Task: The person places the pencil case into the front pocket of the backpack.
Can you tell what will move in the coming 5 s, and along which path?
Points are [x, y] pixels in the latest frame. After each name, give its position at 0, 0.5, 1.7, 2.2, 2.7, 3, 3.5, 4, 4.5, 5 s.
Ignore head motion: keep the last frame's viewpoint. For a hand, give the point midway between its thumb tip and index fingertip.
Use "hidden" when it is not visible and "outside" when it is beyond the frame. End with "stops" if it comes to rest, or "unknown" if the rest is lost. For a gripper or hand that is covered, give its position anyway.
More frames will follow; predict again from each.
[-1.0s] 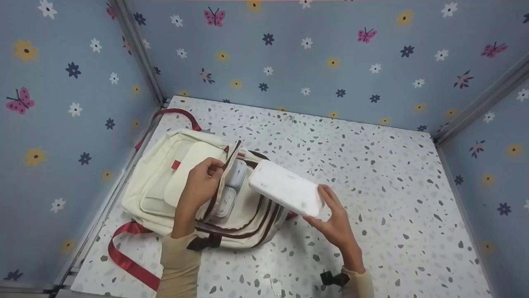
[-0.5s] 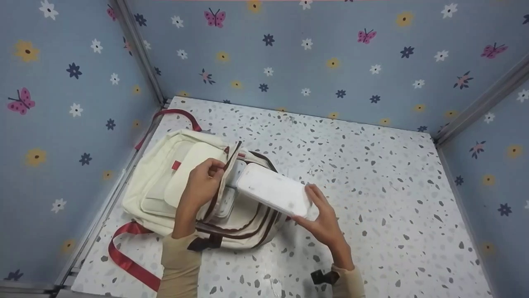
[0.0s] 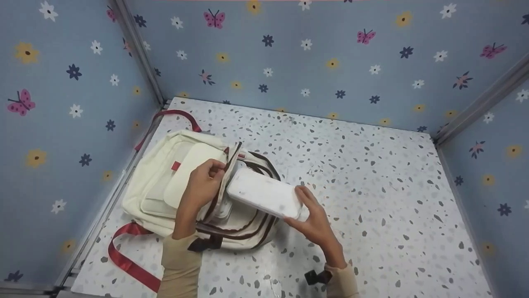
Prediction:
white pencil case: [265, 194] [257, 193] [246, 190] [241, 186] [239, 185] [238, 184] [239, 185] [240, 185] [239, 184] [237, 183]
right hand: [285, 198] [276, 197] [251, 189] [242, 185] unknown

